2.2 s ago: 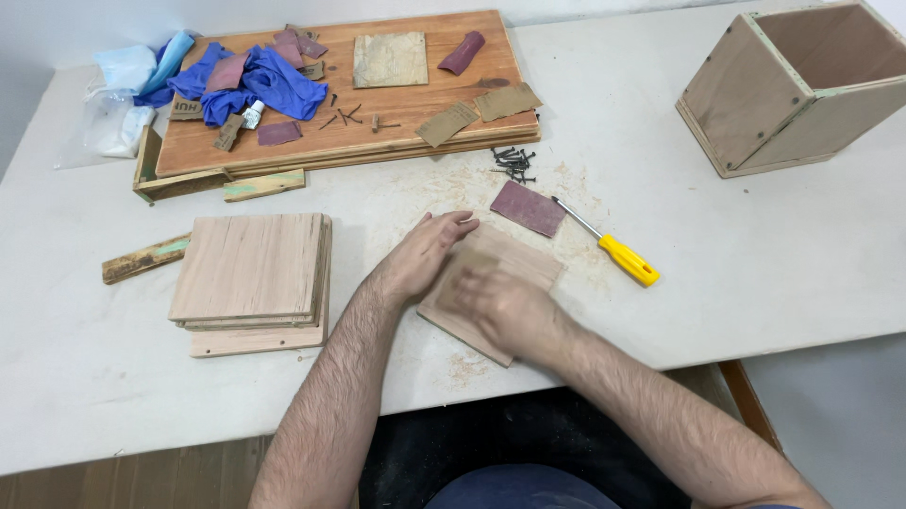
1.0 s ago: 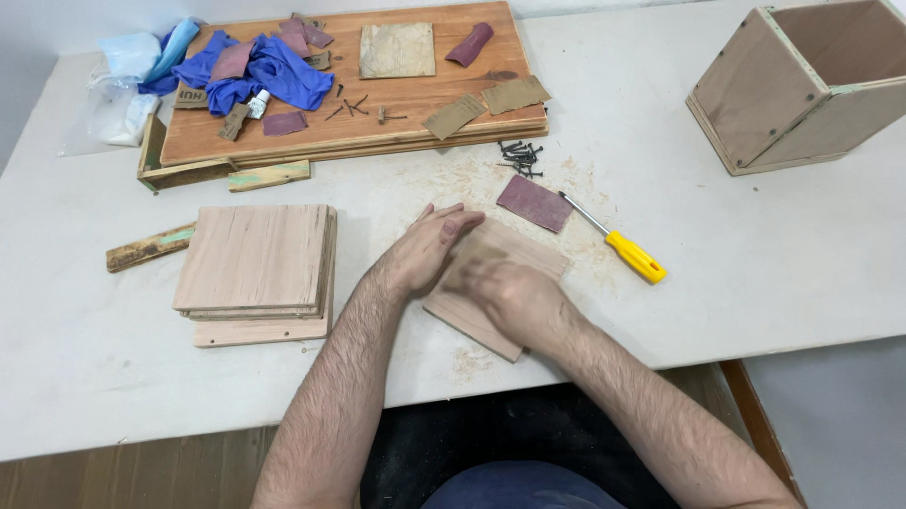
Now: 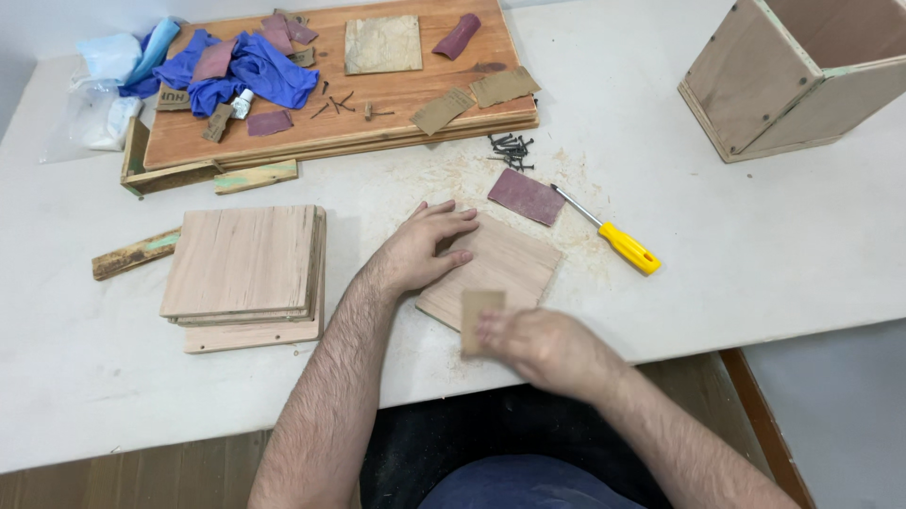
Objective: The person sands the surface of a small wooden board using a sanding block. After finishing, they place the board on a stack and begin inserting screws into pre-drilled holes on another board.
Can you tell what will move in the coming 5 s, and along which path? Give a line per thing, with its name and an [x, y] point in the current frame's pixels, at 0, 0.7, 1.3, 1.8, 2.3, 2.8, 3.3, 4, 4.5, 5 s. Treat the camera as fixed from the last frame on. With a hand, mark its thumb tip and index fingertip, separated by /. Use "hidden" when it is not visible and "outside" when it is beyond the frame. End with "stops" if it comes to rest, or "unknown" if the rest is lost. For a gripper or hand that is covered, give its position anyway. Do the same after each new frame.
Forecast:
tan-backed maroon sandpaper: [483, 324] [510, 313] [496, 354] [499, 326] [516, 283] [500, 280] [487, 266] [526, 308] [503, 335] [497, 347]
left hand: [475, 253]/[480, 223] [474, 255]/[480, 224] [473, 254]/[480, 224] [475, 252]/[479, 222] [476, 253]/[481, 224] [473, 239]/[481, 224] [459, 217]/[483, 217] [470, 250]/[478, 220] stops
right hand: [493, 351]/[476, 340] [511, 345]/[501, 332] [509, 388]/[492, 372] [508, 358]/[495, 339] [521, 316]/[508, 297] [502, 312]/[488, 294] [483, 297]/[470, 279] [538, 342]/[521, 326] [524, 361]/[503, 352] [508, 378]/[492, 363]

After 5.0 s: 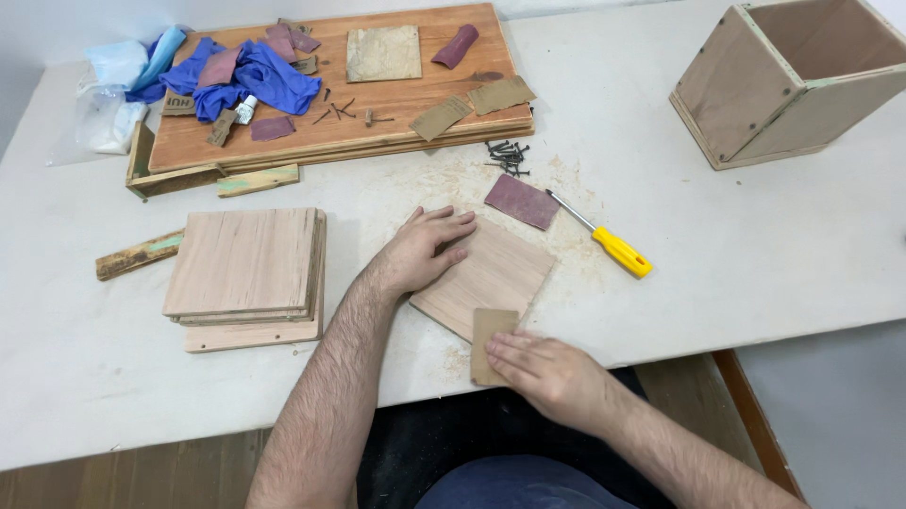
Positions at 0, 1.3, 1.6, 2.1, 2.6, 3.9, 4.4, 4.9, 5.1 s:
tan-backed maroon sandpaper: [494, 346] [522, 287] [499, 310] [501, 269] [472, 240] [440, 258] [447, 246] [465, 224] [429, 272]
left hand: [469, 251]/[478, 224] [469, 250]/[478, 225] [470, 250]/[480, 221] [468, 243]/[478, 224] [451, 221]/[473, 206] [468, 386]/[490, 327] [468, 387]/[491, 326] [468, 383]/[491, 327] [463, 391]/[491, 328]
right hand: [505, 377]/[489, 362] [517, 319]/[507, 303] [503, 339]/[492, 326] [498, 299]/[488, 281] [466, 268]/[463, 251] [443, 291]/[414, 281] [464, 269]/[417, 265] [446, 243]/[439, 240] [424, 306]/[401, 293]

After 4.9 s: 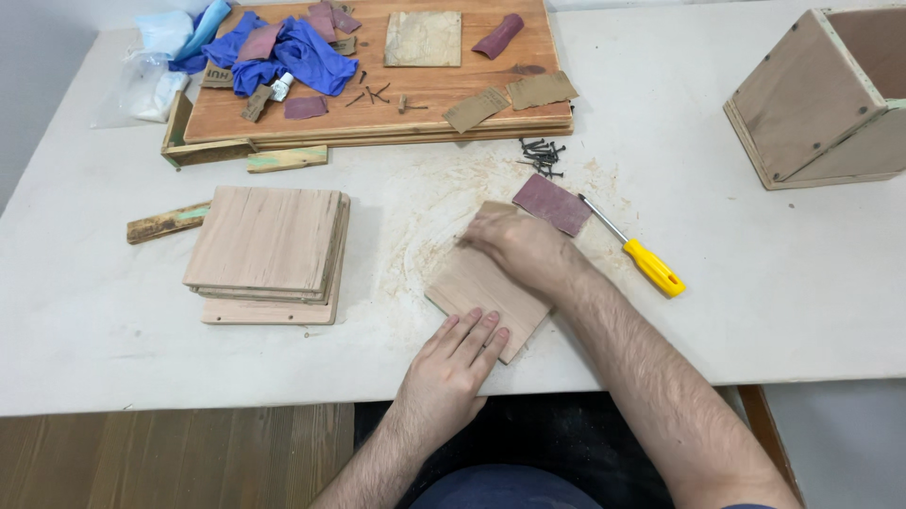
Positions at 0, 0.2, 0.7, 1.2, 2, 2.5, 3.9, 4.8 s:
tan-backed maroon sandpaper: [488, 223] [447, 269] [467, 248] [500, 230] [480, 246] [686, 178] [650, 191] [650, 191]
small plain plywood board: [501, 287] [502, 288] [503, 287] [501, 288] [503, 289] [504, 287] [498, 286] [485, 242]
left hand: [476, 386]/[505, 332] [470, 393]/[505, 333] [474, 391]/[505, 333] [472, 388]/[504, 335] [473, 394]/[505, 337] [486, 389]/[506, 336] [434, 340]/[410, 305] [437, 298]/[404, 246]
right hand: [467, 241]/[461, 237] [439, 302]/[416, 287] [489, 264]/[439, 265] [517, 255]/[470, 245] [492, 269]/[457, 251] [700, 155]/[693, 145] [515, 244]/[519, 219] [536, 264]/[558, 201]

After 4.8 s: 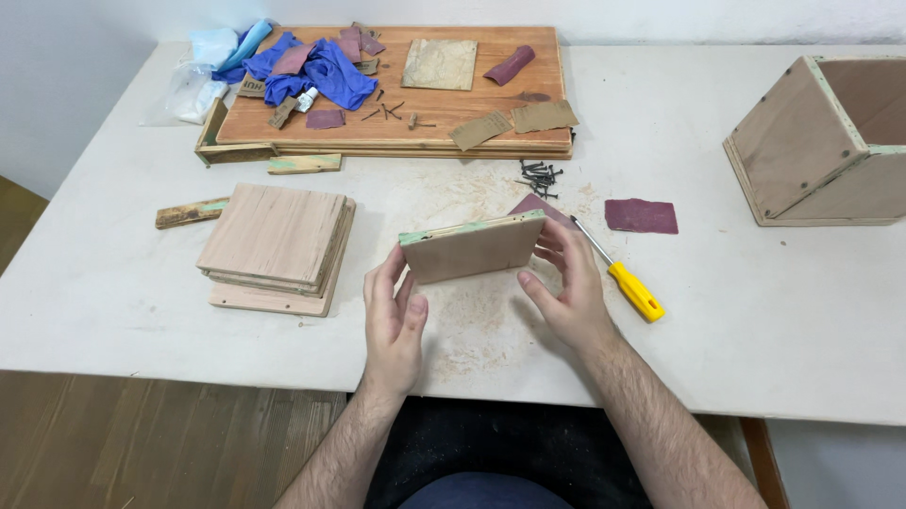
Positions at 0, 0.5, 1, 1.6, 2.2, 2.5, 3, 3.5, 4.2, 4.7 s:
small plain plywood board: [473, 249] [462, 247] [459, 247] [456, 243] [478, 264] [615, 230] [734, 276] [678, 215] [676, 234] [634, 242]
left hand: [420, 295]/[397, 246] [422, 309]/[402, 257] [435, 304]/[403, 256] [426, 264]/[411, 238] [432, 266]/[431, 265] [413, 302]/[414, 288] [369, 317]/[377, 309] [379, 322]/[387, 309] [277, 264]/[207, 237] [257, 246]/[214, 235]
right hand: [521, 275]/[546, 217] [520, 276]/[547, 226] [517, 275]/[548, 217] [515, 270]/[542, 207] [539, 264]/[563, 208] [668, 247]/[698, 212] [787, 282]/[792, 269] [732, 214]/[736, 197] [717, 242]/[751, 232] [424, 304]/[432, 264]

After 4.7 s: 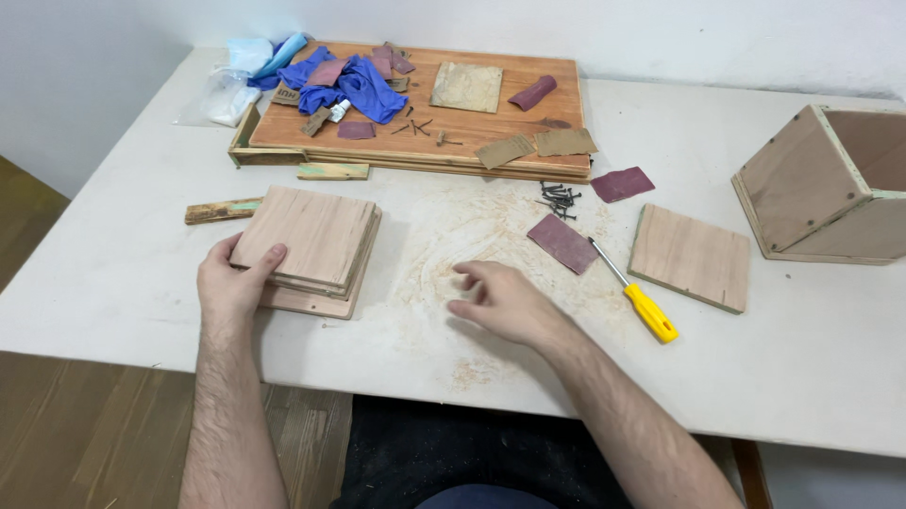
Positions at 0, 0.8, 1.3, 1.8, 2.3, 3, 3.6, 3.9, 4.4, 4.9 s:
stack of plywood boards: [304, 238] [312, 238] [327, 243] [331, 240] [334, 241] [362, 218] [566, 200] [691, 221] [704, 237] [700, 241]
plywood board with drilled holes: [307, 301] [307, 301] [334, 302] [346, 297] [346, 297] [346, 297] [346, 297] [346, 297] [339, 258] [338, 261]
left hand: [285, 246]/[242, 233] [296, 249]/[250, 239] [290, 250]/[266, 243] [295, 250]/[270, 242] [297, 250]/[270, 241] [329, 244]/[291, 223] [445, 258]/[406, 204] [351, 272]/[314, 238] [340, 294]/[305, 252] [331, 277]/[300, 247]
right hand: [450, 311]/[456, 273] [369, 258]/[373, 240] [380, 248]/[388, 232] [380, 248]/[389, 231] [390, 240]/[388, 227] [406, 241]/[424, 202] [624, 221]/[654, 211] [745, 250]/[781, 250] [756, 265]/[780, 259] [684, 246]/[713, 216]

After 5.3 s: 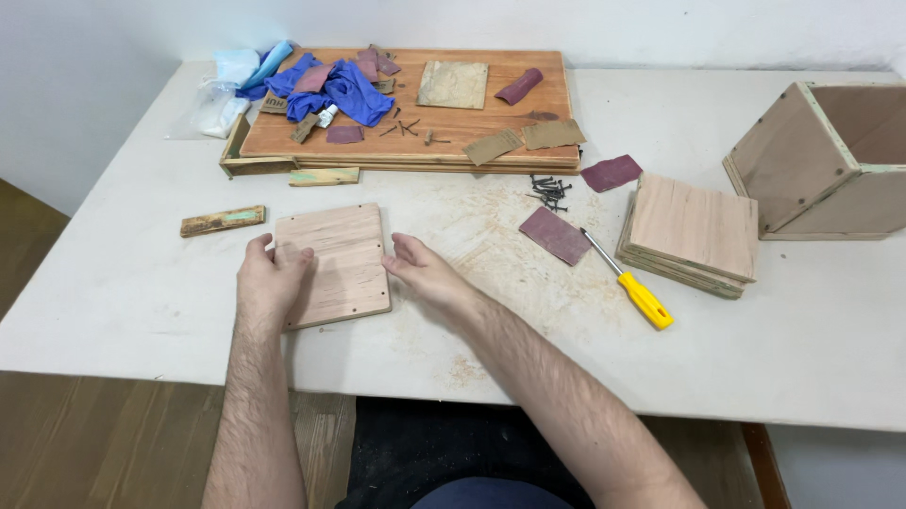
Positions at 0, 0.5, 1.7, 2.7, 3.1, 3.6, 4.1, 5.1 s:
plywood board with drilled holes: [333, 266] [400, 257] [474, 295] stops
left hand: [307, 253]/[266, 238] [374, 251]/[338, 226] [432, 219]/[433, 201] [449, 250]/[444, 230] [449, 252]/[444, 231] [449, 252]/[444, 230] [451, 253]/[444, 232] [421, 224]/[420, 221]
right hand: [380, 259]/[393, 235] [470, 239]/[464, 227] [572, 223]/[575, 211] [515, 226]/[515, 228] [514, 234]/[517, 235] [509, 232]/[511, 231] [506, 229]/[519, 235] [494, 212]/[491, 206]

